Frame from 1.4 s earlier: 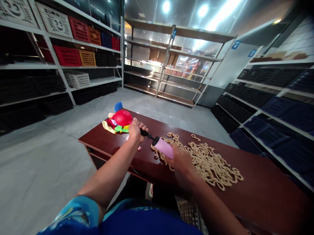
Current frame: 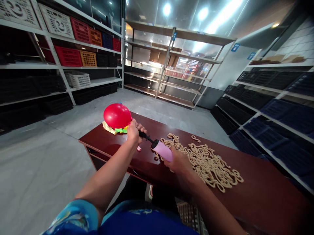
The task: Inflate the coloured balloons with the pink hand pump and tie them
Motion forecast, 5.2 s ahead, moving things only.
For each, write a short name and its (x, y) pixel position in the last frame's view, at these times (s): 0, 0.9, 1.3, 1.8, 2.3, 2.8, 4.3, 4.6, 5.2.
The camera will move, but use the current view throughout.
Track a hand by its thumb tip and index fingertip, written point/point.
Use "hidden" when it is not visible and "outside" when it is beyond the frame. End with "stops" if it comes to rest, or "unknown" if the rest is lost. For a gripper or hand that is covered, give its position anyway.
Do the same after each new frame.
pink hand pump: (160, 148) (158, 147) (164, 150) (167, 150) (159, 145) (162, 148) (162, 147) (170, 151) (167, 147)
red balloon: (117, 116) (125, 117) (112, 116) (102, 109) (121, 110) (120, 115) (127, 118) (108, 109) (116, 110)
left hand: (135, 118)/(135, 127) (140, 117)/(140, 127) (132, 115)/(132, 124) (130, 112)/(130, 121) (141, 116)/(140, 126) (138, 116)/(138, 125) (145, 119)/(145, 129) (136, 114)/(135, 123) (141, 115)/(140, 124)
right hand: (165, 158)/(169, 150) (163, 157)/(167, 148) (169, 161)/(172, 154) (173, 161)/(174, 153) (164, 155)/(167, 148) (168, 158)/(170, 152) (167, 156)/(170, 151) (177, 161)/(177, 154) (172, 159)/(175, 152)

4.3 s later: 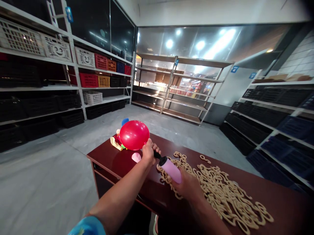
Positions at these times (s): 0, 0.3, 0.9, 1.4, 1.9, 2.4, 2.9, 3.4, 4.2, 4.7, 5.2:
pink hand pump: (169, 167) (177, 172) (174, 168) (171, 167) (173, 170) (200, 184) (225, 195) (214, 190) stops
red balloon: (134, 135) (118, 126) (125, 127) (136, 134) (128, 134) (136, 139) (156, 131) (183, 142) (157, 128) (153, 130) (168, 132)
beige elastic band: hidden hidden hidden hidden hidden hidden hidden hidden hidden (171, 160) (164, 154)
left hand: (151, 137)/(151, 146) (142, 131)/(142, 140) (147, 132)/(146, 141) (153, 137)/(152, 146) (149, 137)/(148, 145) (157, 144)/(157, 151) (163, 152)/(159, 158) unknown
right hand: (174, 178)/(177, 173) (185, 185)/(185, 176) (180, 182)/(182, 174) (174, 179)/(178, 173) (180, 182)/(182, 174) (169, 167)/(167, 155) (193, 172)/(193, 165) (170, 166)/(164, 163) (170, 158)/(168, 156) (171, 159)/(170, 160) (167, 155)/(163, 154)

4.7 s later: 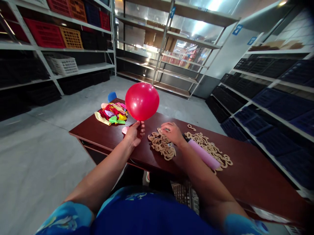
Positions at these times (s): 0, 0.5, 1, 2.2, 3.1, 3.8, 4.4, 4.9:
red balloon: (142, 102) (159, 103) (148, 105) (159, 100) (162, 116) (149, 115) (149, 110) (148, 112)
beige elastic band: (161, 131) (155, 126) (154, 130) (151, 125) (149, 127) (153, 128) (151, 130) (156, 132)
left hand: (141, 122)/(143, 123) (153, 123)/(155, 125) (146, 123)/(147, 126) (153, 123)/(152, 126) (151, 125)/(152, 131) (154, 128)/(156, 132) (153, 128)/(152, 135) (155, 129)/(154, 137)
right hand: (161, 130)/(161, 130) (158, 126)/(154, 126) (163, 131)/(162, 133) (157, 126)/(153, 126) (155, 131)/(153, 134) (155, 128)/(155, 129) (156, 129)/(154, 128) (161, 126)/(160, 126)

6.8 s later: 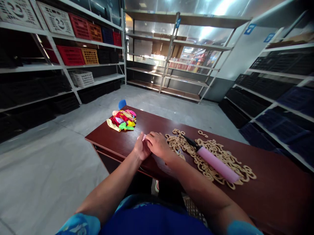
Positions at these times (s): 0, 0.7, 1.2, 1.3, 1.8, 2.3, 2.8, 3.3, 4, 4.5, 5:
pink hand pump: (212, 160) (206, 156) (178, 157) (178, 157) (173, 156) (174, 140) (171, 139) (177, 142) (181, 132) (177, 130) (181, 129)
pale pink balloon: (144, 138) (142, 130) (142, 132) (143, 132) (141, 135) (137, 122) (134, 113) (119, 106) (119, 103) (141, 110) (135, 100)
left hand: (146, 133)/(151, 137) (148, 128)/(148, 125) (150, 131)/(148, 128) (150, 131)/(149, 128) (147, 129)/(148, 133) (142, 111)/(145, 120) (146, 110)/(147, 118) (135, 103)/(135, 110) (137, 102)/(137, 108) (155, 110)/(157, 117) (150, 100)/(151, 106)
right hand: (148, 141)/(146, 140) (209, 168)/(212, 159) (186, 170)/(187, 157) (184, 169)/(186, 157) (179, 167)/(182, 154) (180, 149)/(183, 145) (176, 148)/(180, 142) (183, 151)/(185, 144) (185, 138)/(188, 134) (181, 137)/(184, 133) (182, 136)/(186, 132)

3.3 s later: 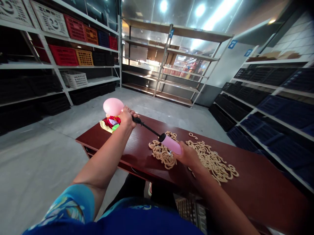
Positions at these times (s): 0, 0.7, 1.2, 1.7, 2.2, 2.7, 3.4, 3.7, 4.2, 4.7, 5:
pink hand pump: (168, 142) (172, 133) (168, 131) (172, 130) (176, 129) (173, 129) (174, 130) (176, 128) (172, 130) (171, 132) (174, 130)
pale pink balloon: (113, 107) (113, 104) (135, 112) (128, 102) (128, 91) (139, 103) (141, 103) (126, 87) (137, 103) (132, 106) (129, 100)
left hand: (129, 105)/(129, 112) (131, 104)/(132, 110) (149, 112)/(150, 119) (144, 103)/(145, 109) (146, 96)/(147, 102) (155, 107)/(156, 114) (157, 107)/(158, 114) (146, 95)/(146, 101) (154, 107)/(154, 113) (150, 110)/(150, 115) (149, 106)/(148, 111)
right hand: (174, 152)/(177, 145) (177, 140)/(180, 135) (173, 139)/(176, 135) (174, 138)/(177, 134) (177, 137)/(180, 133) (174, 138)/(178, 134) (174, 139)/(177, 134) (176, 138)/(180, 134) (174, 140)/(177, 135) (174, 141)/(175, 136) (176, 140)/(178, 136)

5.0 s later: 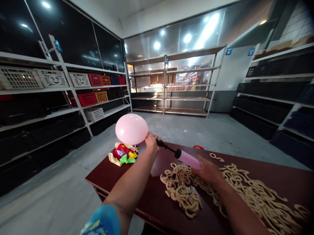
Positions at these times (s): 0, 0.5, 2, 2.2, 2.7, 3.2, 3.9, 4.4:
pink hand pump: (185, 158) (181, 160) (213, 176) (242, 192) (240, 186) stops
pale pink balloon: (132, 129) (139, 137) (140, 144) (133, 148) (185, 146) (190, 140) (172, 146) (163, 156)
beige elastic band: hidden hidden hidden hidden hidden hidden (176, 173) (163, 175)
left hand: (152, 132)/(153, 137) (157, 137)/(158, 144) (163, 144)/(163, 149) (159, 146)/(159, 153) (188, 182)/(186, 181) (169, 165)/(169, 174) (161, 163)/(163, 167) (164, 172)/(166, 174)
right hand: (194, 168)/(195, 161) (189, 170)/(189, 163) (181, 168)/(180, 154) (200, 173)/(199, 166) (179, 180)/(171, 173) (172, 168)/(165, 166) (181, 173)/(179, 171) (165, 184)/(163, 179)

